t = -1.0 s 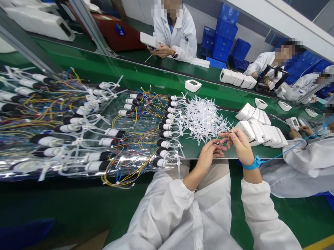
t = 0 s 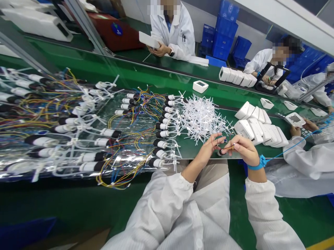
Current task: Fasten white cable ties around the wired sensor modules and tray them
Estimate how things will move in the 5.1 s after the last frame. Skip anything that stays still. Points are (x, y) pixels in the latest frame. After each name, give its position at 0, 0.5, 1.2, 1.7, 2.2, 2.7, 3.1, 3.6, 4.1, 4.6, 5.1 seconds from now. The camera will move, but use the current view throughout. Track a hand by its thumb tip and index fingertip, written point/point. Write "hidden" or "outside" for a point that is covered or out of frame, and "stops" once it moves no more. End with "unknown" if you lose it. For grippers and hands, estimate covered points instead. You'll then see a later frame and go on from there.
white and black wired sensor module: hidden (215, 140) (215, 145) (216, 148) (216, 169) (209, 173) (210, 167) (215, 156) (214, 148) (215, 154) (210, 162)
white and black wired sensor module: (222, 151) (234, 151) (234, 140) stops
white cable tie: hidden hidden hidden hidden hidden hidden hidden hidden (201, 145) (201, 159) (200, 163)
left hand: (221, 139)/(223, 136) (213, 143)/(215, 136) (212, 148)/(218, 144) (216, 152)/(217, 146) (214, 168)/(218, 166) (210, 172)/(209, 159) (210, 166)/(208, 157) (208, 158)/(208, 149) (203, 154)/(203, 146) (200, 156)/(202, 150) (200, 167)/(204, 161)
right hand: (234, 145)/(232, 149) (251, 135)/(249, 138) (238, 126)/(238, 128) (220, 139)/(222, 138) (220, 160)/(219, 157) (212, 172)/(208, 166) (213, 168)/(212, 162) (219, 156)/(216, 153) (218, 145)/(216, 145) (220, 150)/(216, 151) (214, 157)/(211, 158)

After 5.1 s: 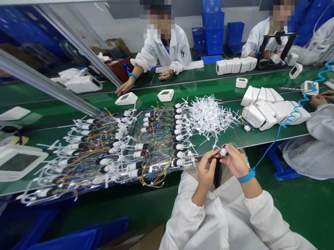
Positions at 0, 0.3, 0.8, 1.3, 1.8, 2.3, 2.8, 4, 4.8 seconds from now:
white and black wired sensor module: (223, 151) (227, 154) (232, 164) (229, 157) (231, 161) (228, 165) (228, 167) (229, 169) (222, 173)
white cable tie: (214, 154) (217, 156) (218, 159) (211, 164) (210, 167) (210, 170) (211, 175) (211, 174) (207, 177)
left hand: (215, 158)/(217, 152) (218, 165)/(217, 156) (226, 162)/(223, 162) (220, 161)/(216, 161) (221, 166)/(219, 164) (221, 169)/(222, 170) (222, 170)/(224, 172) (221, 170)/(221, 172) (216, 174)/(218, 176)
right hand: (225, 146)/(224, 148) (227, 148)/(224, 149) (229, 159)/(226, 159) (232, 154)/(227, 156) (229, 162)/(228, 157) (228, 166)/(226, 161) (228, 168)/(226, 164) (224, 174)/(224, 168) (219, 174)/(220, 180)

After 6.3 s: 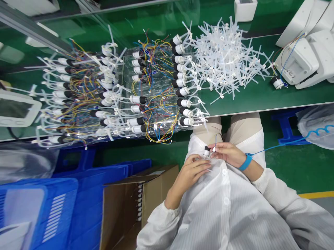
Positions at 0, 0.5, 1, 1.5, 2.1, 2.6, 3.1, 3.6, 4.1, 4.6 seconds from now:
white cable tie: (214, 149) (211, 151) (209, 151) (208, 152) stops
left hand: (206, 171)/(212, 166) (204, 155)/(208, 152) (206, 153)/(208, 153) (207, 153)/(206, 154) (208, 155)/(205, 158) (208, 155)/(205, 160) (210, 155)/(209, 157) (208, 153)/(208, 154) (210, 154)/(211, 155) (210, 154)/(210, 155)

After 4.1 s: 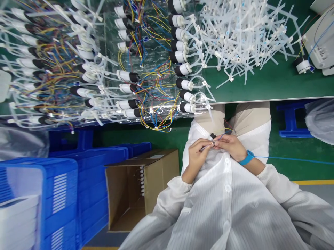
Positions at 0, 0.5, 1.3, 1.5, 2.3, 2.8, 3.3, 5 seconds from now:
white and black wired sensor module: (212, 138) (212, 138) (211, 139) (212, 139) (220, 143) (229, 158) (220, 157) (113, 49)
left hand: (212, 144)/(213, 146) (213, 145)/(212, 145) (210, 144)/(209, 143) (211, 145)/(209, 138) (219, 148)/(221, 137) (230, 167)/(231, 153) (216, 156)/(211, 157) (127, 45)/(122, 54)
right hand: (214, 144)/(213, 141) (215, 146)/(214, 141) (214, 143)/(213, 139) (216, 139)/(215, 139) (223, 140)/(219, 137) (228, 147)/(224, 147) (219, 152)/(217, 154) unknown

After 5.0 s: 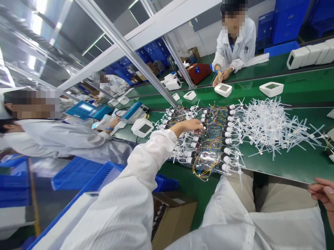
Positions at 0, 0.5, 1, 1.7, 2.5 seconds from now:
left hand: (204, 129)/(200, 132) (202, 122)/(200, 122) (204, 120)/(205, 119) (197, 134)/(202, 130) (197, 135)/(201, 133)

